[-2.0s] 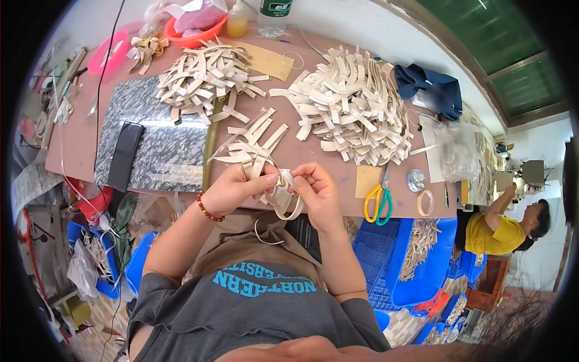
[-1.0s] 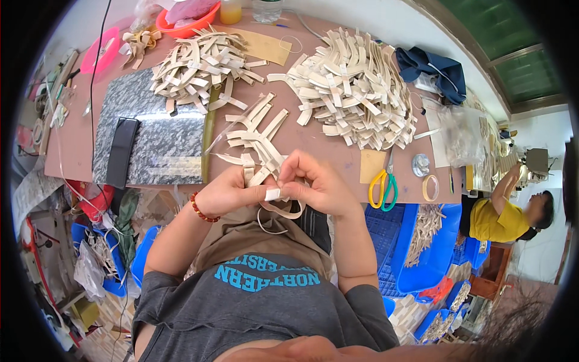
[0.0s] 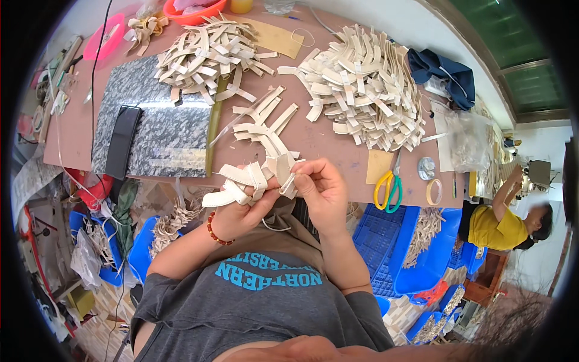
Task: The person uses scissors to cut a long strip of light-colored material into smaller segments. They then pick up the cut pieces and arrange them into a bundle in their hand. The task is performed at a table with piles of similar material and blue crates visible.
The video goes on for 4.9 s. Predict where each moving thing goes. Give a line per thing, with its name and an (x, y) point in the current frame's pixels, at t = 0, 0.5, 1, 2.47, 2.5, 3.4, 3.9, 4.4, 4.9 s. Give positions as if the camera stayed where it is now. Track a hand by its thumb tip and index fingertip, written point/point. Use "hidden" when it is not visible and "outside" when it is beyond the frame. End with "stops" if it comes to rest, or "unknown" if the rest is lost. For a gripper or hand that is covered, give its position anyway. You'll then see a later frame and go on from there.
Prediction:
bundle of folded cream straps: (238, 184) (246, 217) (291, 94) (237, 168) (237, 168) (242, 190) (238, 187) (225, 193) (228, 190)
cream branched strap: (286, 176) (262, 217) hidden hidden hidden hidden hidden hidden hidden
cream branched strap: hidden hidden (285, 154) (276, 208) (276, 208) (281, 226) (277, 221) (274, 172) (273, 181)
left hand: (273, 197)/(278, 183) (265, 248)/(282, 256) (292, 113)/(288, 105) (256, 180)/(263, 181) (256, 181)/(263, 181) (260, 217)/(263, 219) (263, 209)/(268, 208) (263, 196)/(269, 183) (262, 202)/(272, 188)
right hand: (296, 178)/(299, 175) (267, 202)/(275, 196) (308, 172)/(315, 164) (283, 188)/(281, 184) (282, 188)/(281, 185) (275, 222)/(278, 220) (270, 208)/(278, 197) (268, 197)/(279, 187) (284, 188)/(287, 184)

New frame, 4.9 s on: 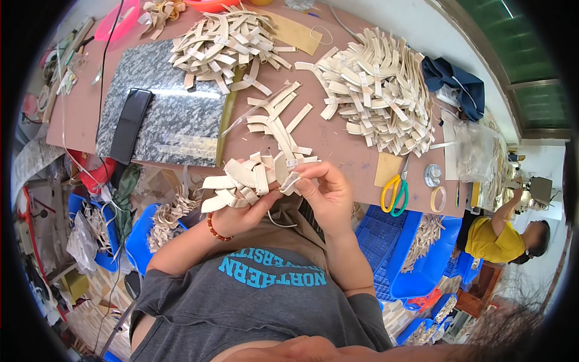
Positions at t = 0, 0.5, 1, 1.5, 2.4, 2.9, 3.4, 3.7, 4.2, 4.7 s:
bundle of folded cream straps: (239, 182) (243, 176) (281, 87) (267, 84) (258, 160) (260, 174) (260, 172) (245, 174) (242, 184) (245, 217)
cream branched strap: hidden hidden (282, 144) (267, 149) (297, 200) (295, 218) (295, 198) (301, 176) (295, 179) (270, 229)
left hand: (273, 196)/(284, 183) (264, 207)/(287, 196) (284, 114)/(282, 101) (283, 106)/(283, 100) (286, 181)/(290, 179) (284, 209)/(283, 206) (285, 196)/(290, 191) (283, 191)/(290, 188) (281, 195)/(291, 184) (271, 259)/(287, 255)
right hand: (297, 184)/(301, 180) (304, 173)/(308, 167) (312, 170)/(319, 164) (294, 192)/(300, 163) (307, 180)/(298, 188) (294, 210)/(299, 215) (284, 207)/(297, 189) (292, 199)/(299, 189) (302, 189)/(307, 183) (274, 219)/(288, 206)

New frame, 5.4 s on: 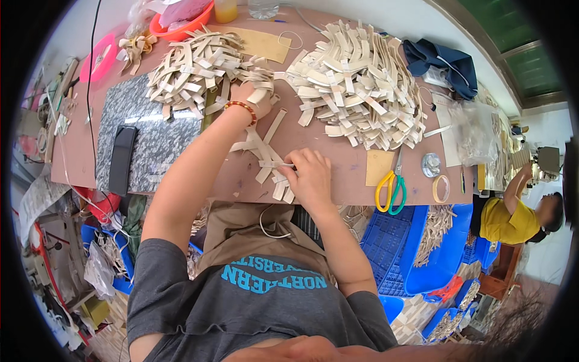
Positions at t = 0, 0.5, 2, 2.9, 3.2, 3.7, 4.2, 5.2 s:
bundle of folded cream straps: (257, 80) (221, 91) (221, 196) (219, 204) (235, 227) (266, 97) (225, 149) (235, 194)
cream branched strap: (257, 145) (282, 153) (269, 196) (262, 203) (256, 227) hidden hidden hidden
cream branched strap: (269, 142) (269, 142) (269, 142) (269, 142) (269, 142) (275, 162) (300, 199) (273, 234)
left hand: (271, 105)/(264, 91) (240, 88)/(246, 92) (262, 200)/(266, 195) (256, 220)/(262, 216) (255, 259)/(277, 256) (278, 125)/(270, 112) (255, 174)/(257, 169) (262, 219)/(265, 218)
right hand: (282, 170)/(290, 163) (331, 157)/(334, 155) (263, 218)/(274, 215) (273, 200)/(284, 194) (265, 217)/(274, 206) (307, 180)/(316, 172) (335, 173)/(337, 170) (276, 204)/(277, 203)

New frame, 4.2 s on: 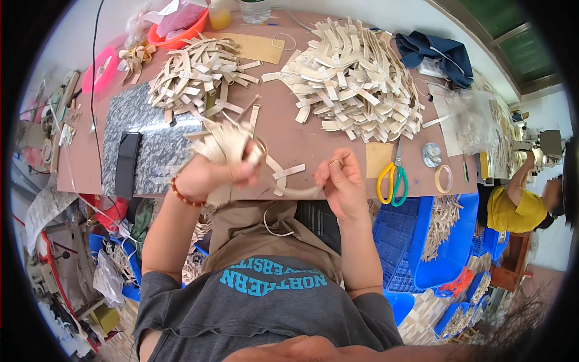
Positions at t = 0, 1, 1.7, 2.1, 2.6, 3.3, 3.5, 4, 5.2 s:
bundle of folded cream straps: (223, 145) (236, 190) (225, 187) (219, 202) (218, 209) (251, 101) (244, 99) (206, 178) (223, 185)
cream branched strap: (299, 191) (273, 228) (271, 200) (267, 185) (266, 199) hidden hidden hidden hidden
cream branched strap: (274, 167) (274, 167) (274, 167) (274, 167) (274, 167) (260, 154) (252, 154) (266, 186) (265, 224)
left hand: (252, 167)/(254, 163) (263, 214)/(266, 212) (265, 202)/(269, 205) (257, 204)/(265, 197) (258, 219)/(266, 210) (267, 122)/(257, 95) (262, 120)/(253, 101) (235, 208)/(236, 200) (256, 203)/(258, 202)
right hand: (332, 165)/(334, 162) (276, 198)/(277, 197) (265, 213)/(278, 191) (265, 217)/(269, 212) (273, 202)/(282, 195) (287, 178)/(292, 170) (284, 180)/(293, 177) (303, 171)/(304, 163) (276, 204)/(274, 205)

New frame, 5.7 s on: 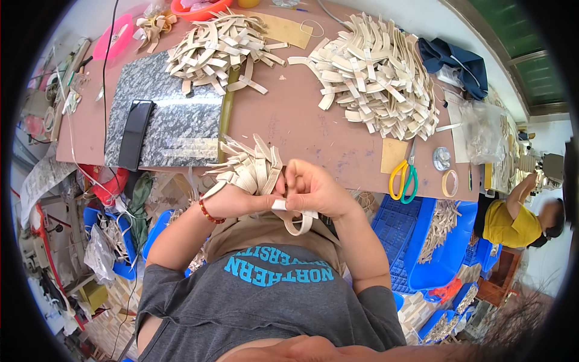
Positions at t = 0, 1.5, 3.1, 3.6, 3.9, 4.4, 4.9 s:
bundle of folded cream straps: (248, 168) (243, 183) (135, 128) (161, 67) (185, 47) (159, 160) (242, 71)
smaller heap of cream straps: (221, 51) (221, 51) (199, 48) (213, 50) (225, 47) (238, 111) (243, 110)
cream branched strap: (295, 217) (291, 173) hidden hidden hidden hidden hidden
left hand: (281, 202)/(280, 192) (281, 191)/(291, 182) (153, 113)/(150, 90) (188, 63)/(173, 53) (219, 54)/(212, 44) (196, 161)/(192, 135) (266, 87)/(251, 65)
right hand: (285, 202)/(293, 192) (301, 184)/(306, 180) (216, 58)/(229, 41) (224, 70)/(238, 40) (233, 59)/(242, 34) (290, 131)/(282, 103) (269, 123)/(275, 116)

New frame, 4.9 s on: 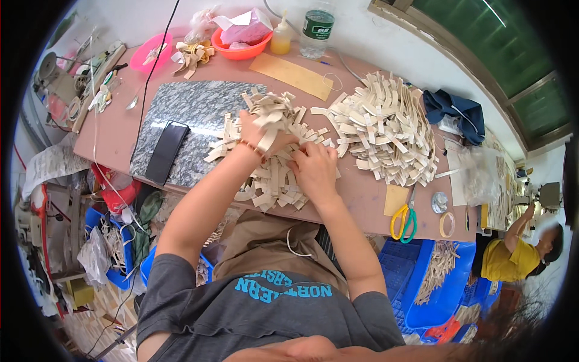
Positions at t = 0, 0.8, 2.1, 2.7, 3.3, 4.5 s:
bundle of folded cream straps: (272, 115) (251, 200) (250, 205) (244, 219) (243, 216) (274, 73)
cream branched strap: hidden (297, 228) (286, 231) (288, 216) (292, 208) hidden
left hand: (291, 132)/(281, 111) (262, 222)/(274, 211) (285, 226)/(291, 215) (279, 221)/(283, 213) (281, 227)/(287, 214) (286, 97)/(285, 75)
right hand: (291, 164)/(297, 158) (330, 201)/(327, 201) (288, 226)/(297, 214) (288, 231)/(293, 229) (303, 210)/(307, 204) (314, 160)/(319, 154)

